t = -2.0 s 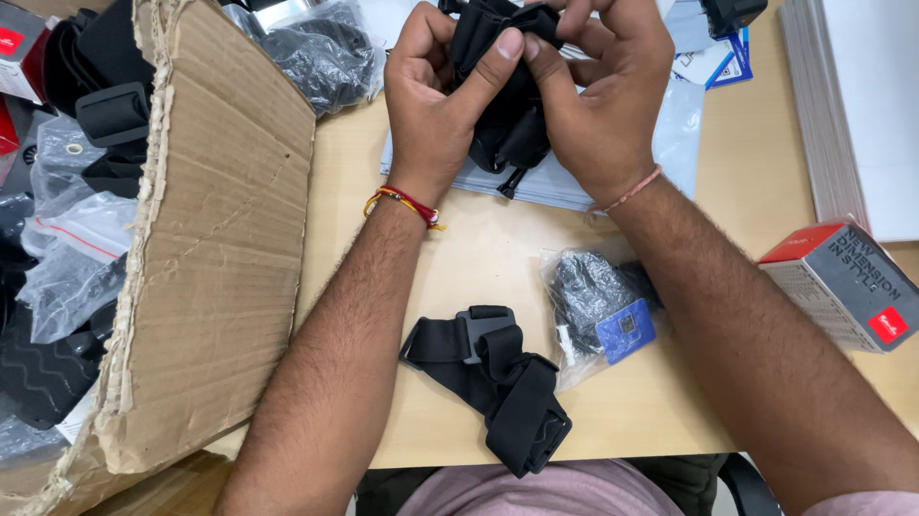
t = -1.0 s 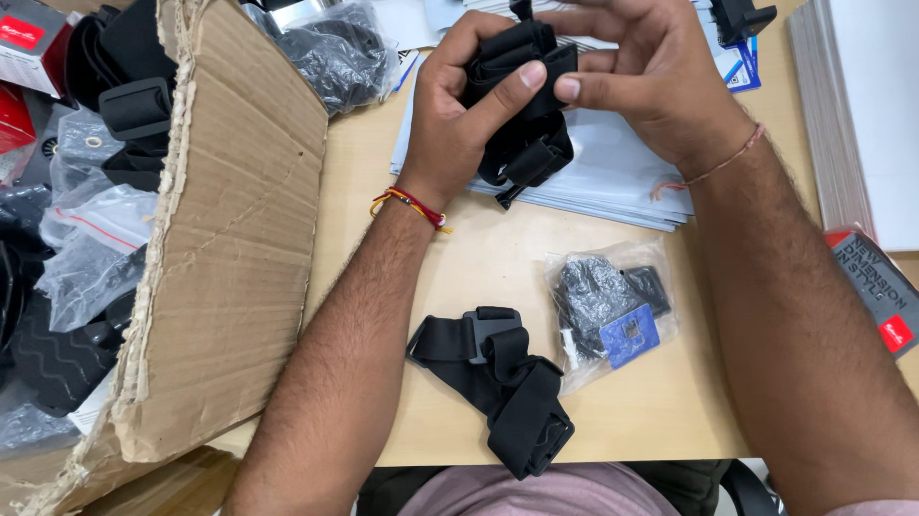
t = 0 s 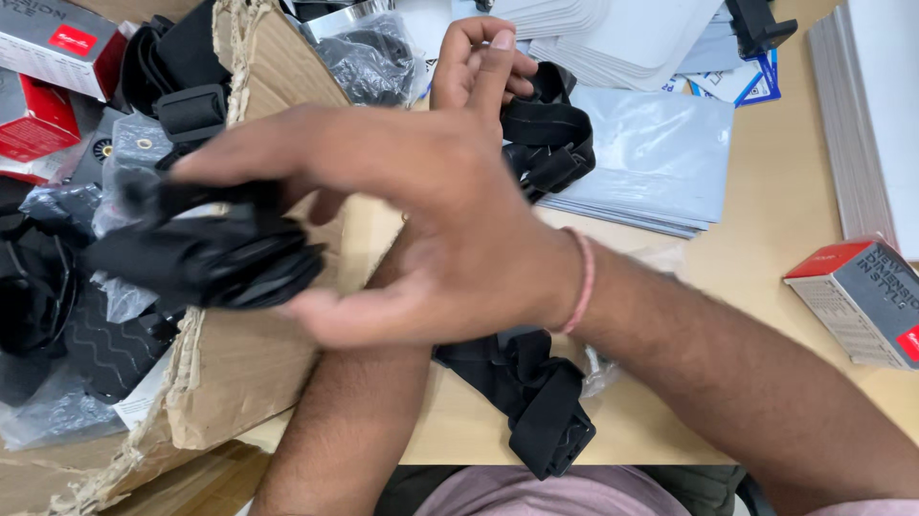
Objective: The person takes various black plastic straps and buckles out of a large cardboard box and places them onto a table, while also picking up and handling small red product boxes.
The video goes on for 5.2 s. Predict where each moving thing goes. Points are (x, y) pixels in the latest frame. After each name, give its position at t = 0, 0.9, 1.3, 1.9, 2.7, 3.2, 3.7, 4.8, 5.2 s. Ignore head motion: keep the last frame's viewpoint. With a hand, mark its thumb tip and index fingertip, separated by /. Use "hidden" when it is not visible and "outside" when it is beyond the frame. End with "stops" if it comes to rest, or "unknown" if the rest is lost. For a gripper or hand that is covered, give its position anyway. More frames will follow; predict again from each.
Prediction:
black head strap with thumbscrew: (547, 132) (547, 132) (533, 150) (554, 124) (556, 107) (589, 96) (574, 100) (556, 109) (554, 97)
left hand: (497, 51)/(501, 37) (512, 56)/(502, 32) (493, 48)/(490, 30) (502, 62)/(494, 28) (518, 63)/(517, 43) (485, 55)/(495, 19) (541, 60)/(533, 69) (514, 48)/(521, 71) (520, 54)/(514, 36)
right hand: (319, 284)/(241, 175) (206, 401)/(165, 379) (509, 129)/(519, 90) (622, 38)/(595, 19) (567, 94)/(582, 12) (586, 39)/(589, 32) (580, 55)/(579, 54) (541, 94)/(553, 51) (557, 65)/(566, 59)

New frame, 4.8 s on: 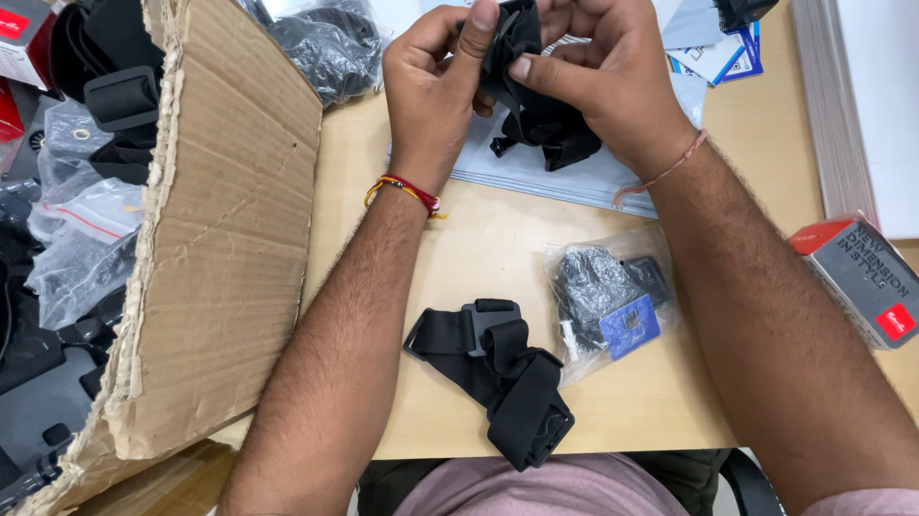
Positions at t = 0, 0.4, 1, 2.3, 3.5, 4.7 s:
black head strap with thumbscrew: (534, 86) (532, 72) (488, 60) (536, 61) (493, 37) (514, 43)
left hand: (487, 16)/(497, 43) (494, 22)/(488, 3) (419, 6)/outside (532, 64)/(533, 34) (442, 9)/(470, 10) (511, 48)/(511, 13)
right hand: (519, 68)/(531, 19) (536, 35)/(546, 28) (513, 113)/(521, 61) (526, 48)/outside (520, 60)/(528, 45) (564, 31)/(552, 10)

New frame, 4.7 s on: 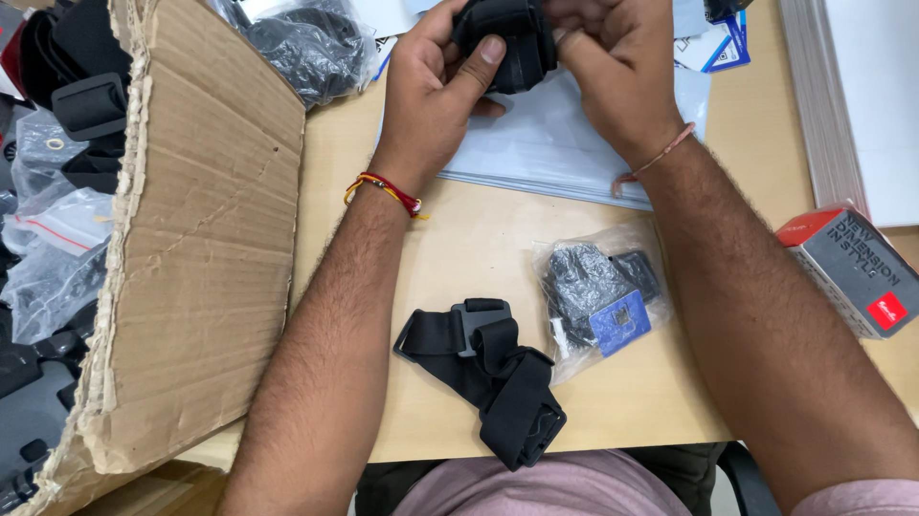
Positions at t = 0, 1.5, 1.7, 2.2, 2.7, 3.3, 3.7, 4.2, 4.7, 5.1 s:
black head strap with thumbscrew: (507, 40) (526, 69) (529, 14) outside outside (31, 141) stops
clear plastic bag with rolled black strap: (316, 50) (316, 50) (316, 50) (316, 50) (316, 50) (316, 50) (316, 50) (288, 16) (413, 4) (471, 68)
left hand: (503, 45)/(503, 9) (540, 77)/outside (453, 18)/outside (519, 70)/(524, 69) (514, 70)/(519, 67) (506, 55)/(499, 32) (425, 22)/(409, 7) (370, 58)/(347, 9) outside (402, 2)/(406, 5)
right hand: (557, 27)/(544, 6) (542, 90)/(527, 40) (560, 12)/outside (161, 198)/(157, 181) (49, 248)/(66, 216) (461, 31)/(458, 16) (520, 67)/(519, 62) (506, 85)/(507, 80) (508, 84)/(506, 63) (493, 87)/(500, 59)

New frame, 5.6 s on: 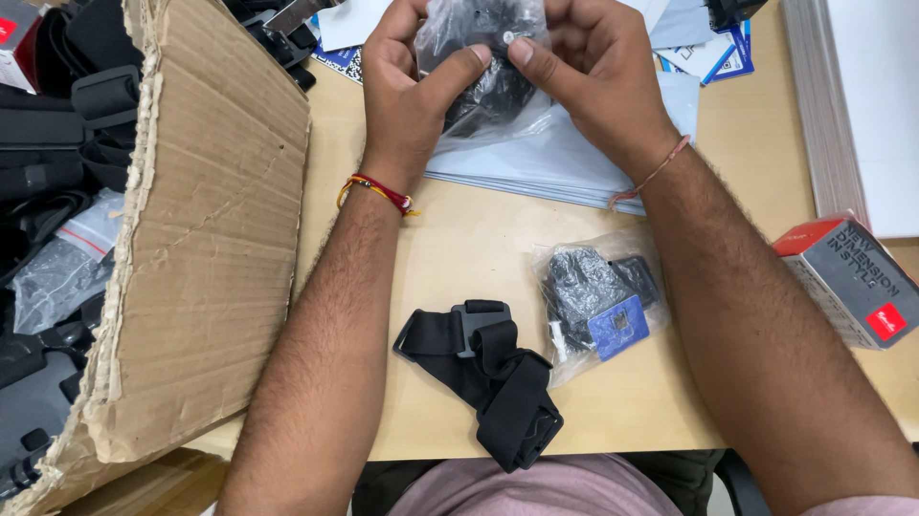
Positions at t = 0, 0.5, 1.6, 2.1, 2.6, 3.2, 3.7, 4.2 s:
clear plastic bag with rolled black strap: (485, 64) (490, 61) (490, 94) (497, 101) (480, 105) (501, 66) (488, 73) (486, 71)
left hand: (477, 47)/(463, 9) (460, 22)/(457, 24) (433, 9)/outside (445, 24)/outside (421, 12)/outside (504, 35)/(480, 50) (463, 15)/outside (453, 13)/outside
right hand: (520, 53)/(523, 33) (553, 23)/(557, 37) (533, 15)/(532, 60) (553, 16)/(555, 57) (494, 96)/(497, 61) (509, 72)/(522, 29) (536, 26)/(521, 34) (499, 93)/(490, 13)

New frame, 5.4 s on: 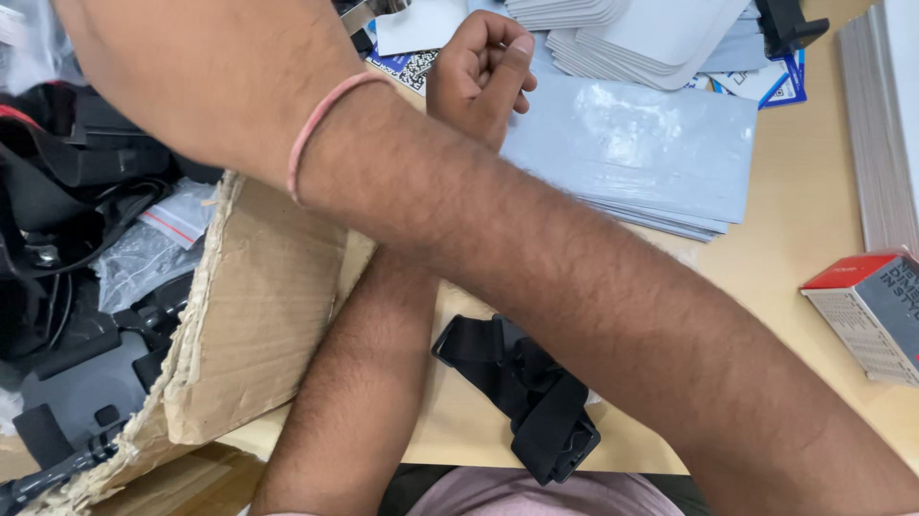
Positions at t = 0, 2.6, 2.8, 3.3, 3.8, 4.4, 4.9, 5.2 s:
black phone holder clamp: (790, 26) hidden (593, 104) (581, 95) (605, 30) (582, 38) (581, 36) (550, 46)
black head strap with grey mounting plate: hidden hidden (526, 45) (515, 35) (530, 65) (464, 28) stops
left hand: (527, 42)/(528, 46) (523, 82)/(494, 36) (534, 89)/(477, 3) (503, 66)/outside (556, 88)/(528, 7) (558, 64)/(538, 18) (560, 62)/(538, 19) (525, 45)/(511, 11)

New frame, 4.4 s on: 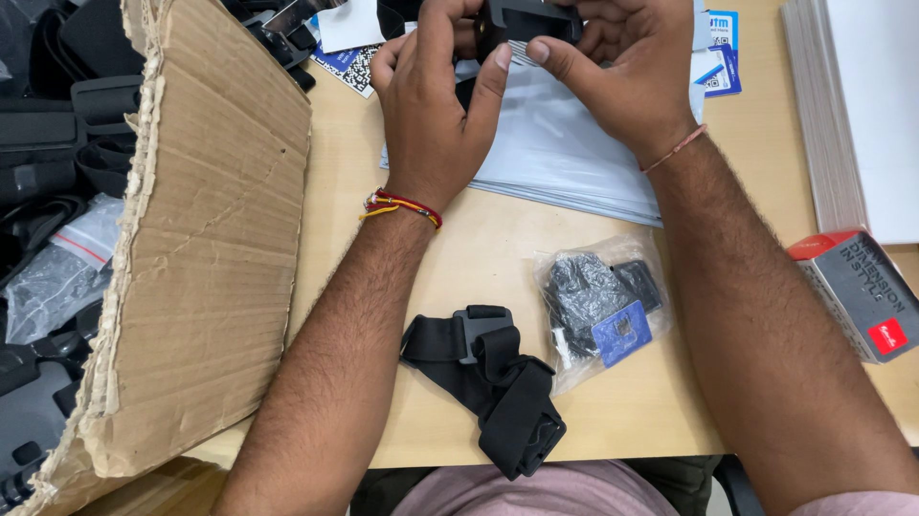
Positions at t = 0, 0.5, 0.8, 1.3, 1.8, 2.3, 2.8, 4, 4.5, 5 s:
black phone holder clamp: (528, 24) (527, 23) (494, 33) (441, 80) hidden hidden hidden hidden hidden hidden
black head strap with grey mounting plate: (402, 17) (402, 17) (402, 17) (402, 17) (424, 35) (445, 51) (487, 53) (532, 49) (519, 61) (515, 62)
left hand: (503, 53)/(478, 4) (505, 50)/(478, 6) (468, 33)/outside (508, 62)/(464, 31) (464, 77)/(455, 63) (369, 19)/outside (403, 25)/outside (484, 49)/(475, 15) (485, 42)/(445, 6) (422, 15)/outside
right hand: (537, 53)/(563, 13) (535, 43)/(555, 5) (536, 53)/(529, 15) (511, 31)/(465, 38) (334, 104)/(299, 72) (477, 91)/(491, 11) (480, 76)/(500, 46) outside (559, 62)/(559, 13) (537, 52)/(535, 25)

